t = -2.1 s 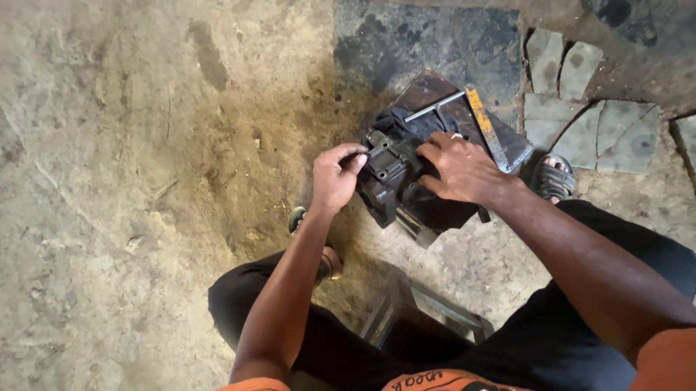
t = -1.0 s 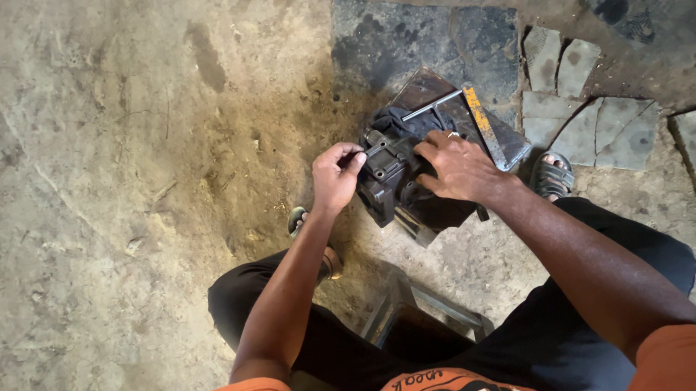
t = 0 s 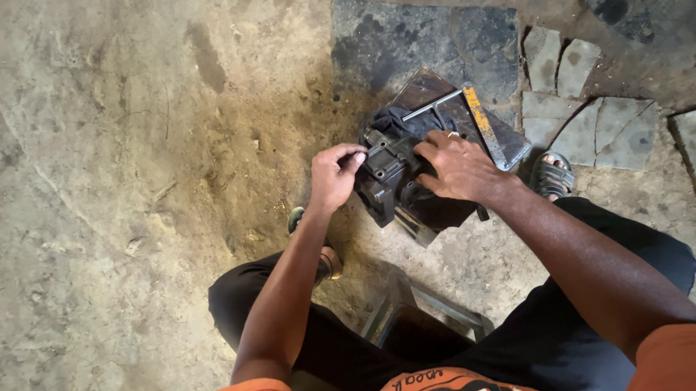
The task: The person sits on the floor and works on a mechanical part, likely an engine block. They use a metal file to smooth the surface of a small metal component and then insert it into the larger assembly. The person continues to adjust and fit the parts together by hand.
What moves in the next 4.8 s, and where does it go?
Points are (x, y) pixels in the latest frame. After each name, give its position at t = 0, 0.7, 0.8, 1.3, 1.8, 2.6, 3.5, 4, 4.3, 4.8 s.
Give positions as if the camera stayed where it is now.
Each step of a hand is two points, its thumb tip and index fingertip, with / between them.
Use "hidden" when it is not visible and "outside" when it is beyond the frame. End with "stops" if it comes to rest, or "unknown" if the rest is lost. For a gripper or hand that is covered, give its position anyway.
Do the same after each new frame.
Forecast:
right hand: (420, 182)/(419, 150) (420, 183)/(420, 151) (425, 182)/(420, 153) (409, 159)/(399, 151) (407, 161)/(403, 154) stops

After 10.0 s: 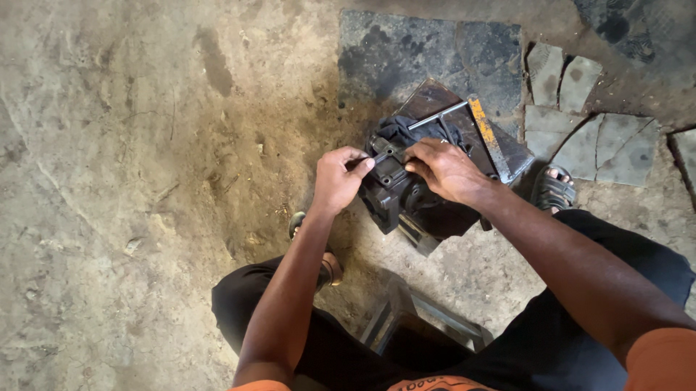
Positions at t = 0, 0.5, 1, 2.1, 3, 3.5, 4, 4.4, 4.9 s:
right hand: (408, 168)/(409, 157) (406, 169)/(411, 157) (406, 167)/(411, 156) (407, 167)/(412, 156) (463, 141)/(470, 131) (463, 155)/(461, 137) (466, 157)/(466, 147) (468, 158)/(467, 148) (469, 151)/(470, 141)

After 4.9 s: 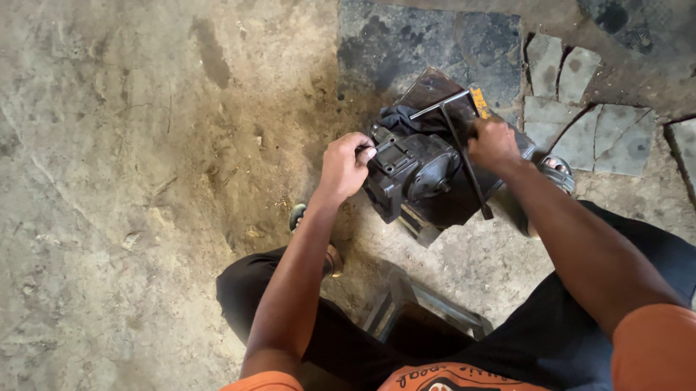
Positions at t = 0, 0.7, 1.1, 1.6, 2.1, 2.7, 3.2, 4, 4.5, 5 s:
small dark bolt: hidden (429, 142) (408, 150) (392, 146) (388, 156) (392, 165) (392, 163) hidden hidden hidden
small dark bolt: hidden (430, 128) (411, 134) (419, 124) (417, 124) (416, 128) (412, 131) (402, 130) (397, 130) (392, 132)
left hand: (371, 150)/(370, 144) (364, 151)/(367, 144) (417, 160)/(405, 141) (386, 152)/(392, 141) (385, 162)/(388, 151) (389, 174)/(390, 159) (387, 171)/(392, 152) (395, 173)/(385, 157) (391, 173)/(385, 156) (388, 171)/(394, 158)
right hand: (471, 139)/(471, 130) (434, 133)/(430, 125) (418, 138)/(413, 127) (422, 128)/(420, 119) (421, 128)/(420, 120) (418, 135)/(415, 125) (414, 139)/(413, 128) (407, 137)/(406, 127) (401, 137)/(399, 127) (397, 139)/(396, 130)

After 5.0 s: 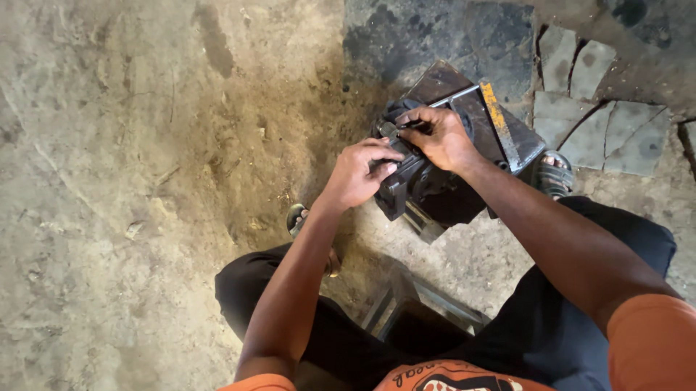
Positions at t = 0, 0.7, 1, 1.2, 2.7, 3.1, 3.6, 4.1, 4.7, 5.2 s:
left hand: (393, 168)/(399, 155) (396, 172)/(397, 158) (396, 172)/(396, 158) (396, 172)/(396, 158) (387, 138)/(387, 128) (390, 136)/(390, 130) (391, 139)/(388, 133) (393, 141)/(391, 136) (384, 134)/(388, 130) (389, 140)/(390, 134)
right hand: (403, 135)/(402, 126) (402, 136)/(399, 125) (402, 136)/(398, 126) (400, 137)/(396, 130) (406, 140)/(405, 134) (389, 175)/(385, 160) (384, 175)/(386, 163) (384, 181)/(393, 168) stops

